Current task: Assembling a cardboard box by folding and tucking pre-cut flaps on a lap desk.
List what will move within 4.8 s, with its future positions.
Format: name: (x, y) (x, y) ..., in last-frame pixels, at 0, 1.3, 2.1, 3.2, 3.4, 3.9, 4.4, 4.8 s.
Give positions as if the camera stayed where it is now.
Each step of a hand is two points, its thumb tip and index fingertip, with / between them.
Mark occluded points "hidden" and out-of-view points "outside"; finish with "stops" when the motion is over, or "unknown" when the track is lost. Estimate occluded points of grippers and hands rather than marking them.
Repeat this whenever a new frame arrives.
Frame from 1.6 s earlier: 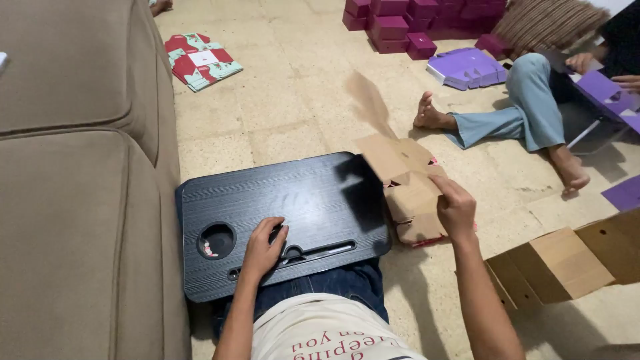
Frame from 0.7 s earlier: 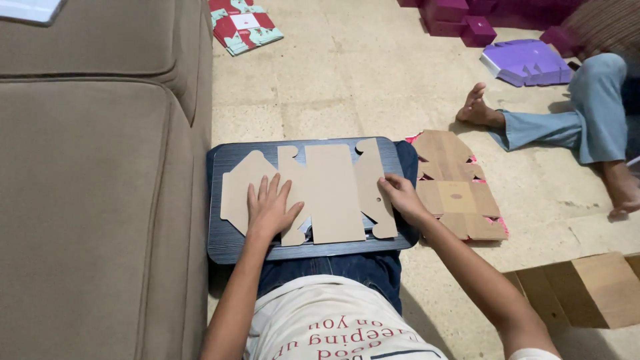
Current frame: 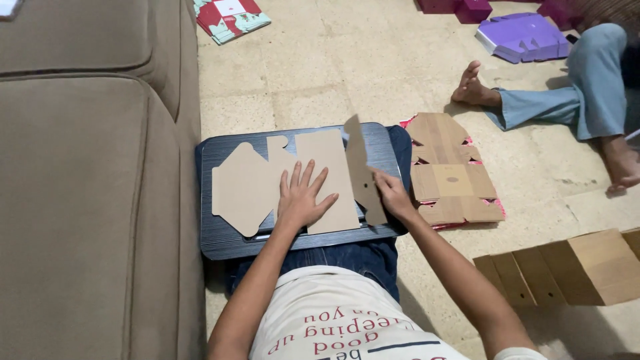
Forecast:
brown die-cut cardboard box blank: (305, 183) (291, 184) (291, 185) (285, 187) (292, 189) (280, 187) (284, 182) (286, 183)
left hand: (338, 195)/(327, 171) (336, 197)/(332, 175) (336, 198)/(332, 175) (328, 194)/(325, 176) (323, 179)/(328, 168) (283, 185)/(283, 184) (313, 186)/(303, 168) (317, 186)/(304, 167)
right hand: (376, 172)/(362, 171) (342, 158)/(345, 161) (345, 169)/(347, 170) (352, 185)/(344, 178) (338, 193)/(337, 170) (292, 219)/(292, 191) (318, 187)/(311, 180) (323, 193)/(326, 195)

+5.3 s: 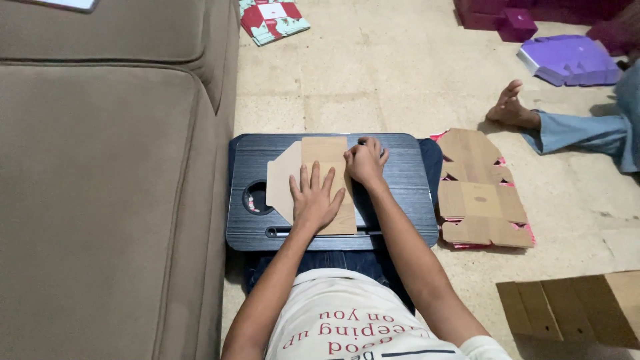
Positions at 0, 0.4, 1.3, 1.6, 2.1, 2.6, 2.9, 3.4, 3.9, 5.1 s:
brown die-cut cardboard box blank: (314, 184) (314, 183) (326, 181) (342, 182) (340, 181) (366, 174) stops
left hand: (345, 190)/(333, 170) (340, 187)/(334, 170) (304, 166)/(332, 148) (307, 186)/(296, 174) (274, 187)/(269, 179) (330, 192)/(331, 183) (332, 199)/(332, 189) (313, 159)/(309, 159) (312, 153)/(306, 156) (313, 195)/(311, 200)
right hand: (347, 155)/(349, 156) (350, 209)/(353, 212) (373, 185)/(363, 181) (423, 180)/(417, 175) (412, 190)/(420, 169) (417, 193)/(426, 186) (395, 189)/(401, 181) (336, 205)/(343, 184) stops

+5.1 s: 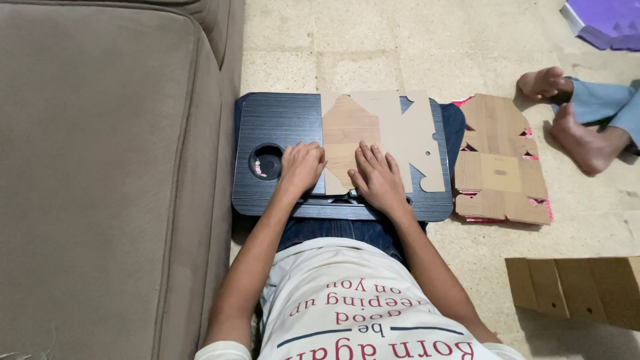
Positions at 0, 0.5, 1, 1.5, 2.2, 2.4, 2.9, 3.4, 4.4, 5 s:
brown die-cut cardboard box blank: (379, 142) (377, 142) (354, 141) (349, 140) (325, 137) (324, 137) (327, 135) (332, 140) (316, 152) (317, 145)
left hand: (324, 160)/(321, 165) (325, 178)/(317, 178) (295, 179)/(271, 164) (323, 171)/(305, 148) (341, 189)/(326, 158) (351, 192)/(350, 169) (355, 167)/(350, 168) (351, 162)/(345, 164) (391, 179)/(387, 164) (403, 169)/(402, 166)
right hand: (348, 172)/(356, 150) (374, 150)/(374, 134) (341, 159)/(325, 154) (434, 176)/(429, 164) (385, 193)/(376, 169) (376, 200)/(372, 170) (388, 186)/(388, 162) (412, 193)/(391, 172) (380, 174)/(383, 157) (407, 162)/(400, 167)

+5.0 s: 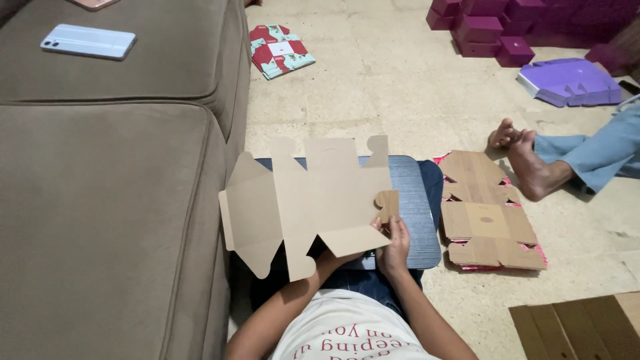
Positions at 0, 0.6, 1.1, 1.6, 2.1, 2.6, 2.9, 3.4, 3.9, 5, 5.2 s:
brown die-cut cardboard box blank: (310, 203) (319, 202) (319, 198) (319, 198) (325, 195) (324, 193) (329, 196) (328, 196) (329, 197) (343, 197) (344, 197)
left hand: (387, 220)/(387, 218) (372, 216)/(372, 235) (367, 217)/(369, 233) (375, 215)/(373, 230) (361, 219)/(366, 225) (362, 215)/(363, 226) (361, 216)/(362, 230) (358, 216)/(359, 231) (354, 214)/(358, 232) (352, 211)/(355, 229) (349, 208)/(353, 226)
right hand: (392, 214)/(386, 219) (388, 218)/(381, 236) (377, 220)/(370, 237) (372, 219)/(369, 237) (385, 216)/(384, 237) (361, 214)/(357, 234) (365, 217)/(361, 234) (364, 215)/(361, 235) (361, 217)/(356, 236) (366, 212)/(359, 233) (370, 213)/(362, 231)

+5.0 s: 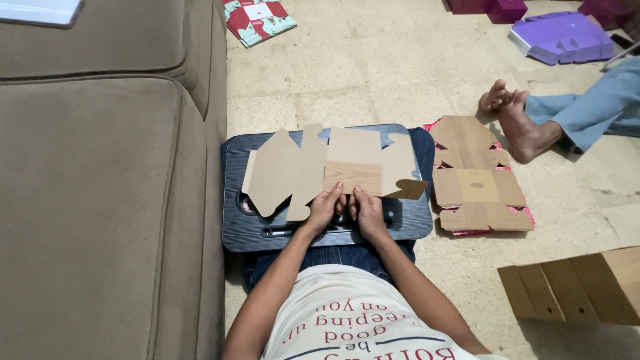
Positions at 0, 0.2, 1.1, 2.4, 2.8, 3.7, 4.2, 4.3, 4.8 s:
brown die-cut cardboard box blank: (332, 170) (333, 170) (348, 168) (365, 167) (363, 170) (367, 171) (368, 169) (368, 169) (366, 177)
left hand: (342, 184)/(346, 202) (339, 181)/(344, 199) (334, 184)/(341, 195) (343, 186)/(348, 207) (343, 187)/(349, 205) (352, 208)/(350, 206) (332, 186)/(335, 191) (332, 189)/(333, 192) (338, 204)/(338, 215)
right hand: (357, 185)/(351, 206) (360, 185)/(353, 204) (367, 183)/(361, 200) (357, 187)/(352, 209) (353, 187)/(349, 207) (363, 184)/(358, 200) (362, 185)/(356, 200) (359, 186)/(354, 201) (338, 200)/(340, 217)

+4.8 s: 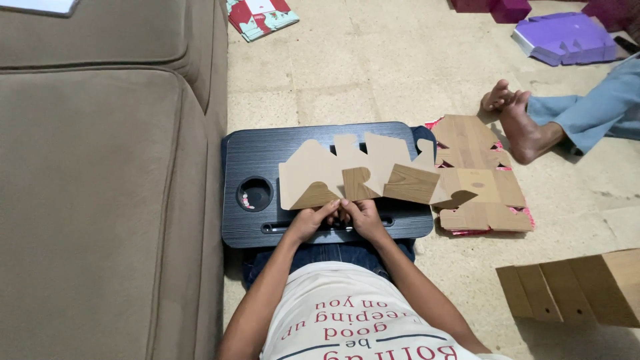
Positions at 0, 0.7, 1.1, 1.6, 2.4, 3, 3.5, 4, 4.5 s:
brown die-cut cardboard box blank: (368, 175) (370, 170) (371, 168) (373, 166) (376, 166) (376, 165) (376, 166) (376, 156) (343, 184)
left hand: (339, 202)/(338, 212) (337, 197)/(340, 210) (332, 193)/(338, 208) (319, 186)/(334, 210) (307, 180)/(335, 202) (306, 180)/(330, 193) (298, 177)/(323, 179) (319, 188)/(316, 172) (273, 184)/(311, 173)
right hand: (339, 198)/(340, 215) (338, 198)/(338, 215) (343, 195)/(342, 213) (345, 193)/(341, 209) (347, 192)/(341, 202) (348, 192)/(342, 202) (347, 191)/(342, 202) (365, 181)/(360, 180) (380, 181)/(381, 181)

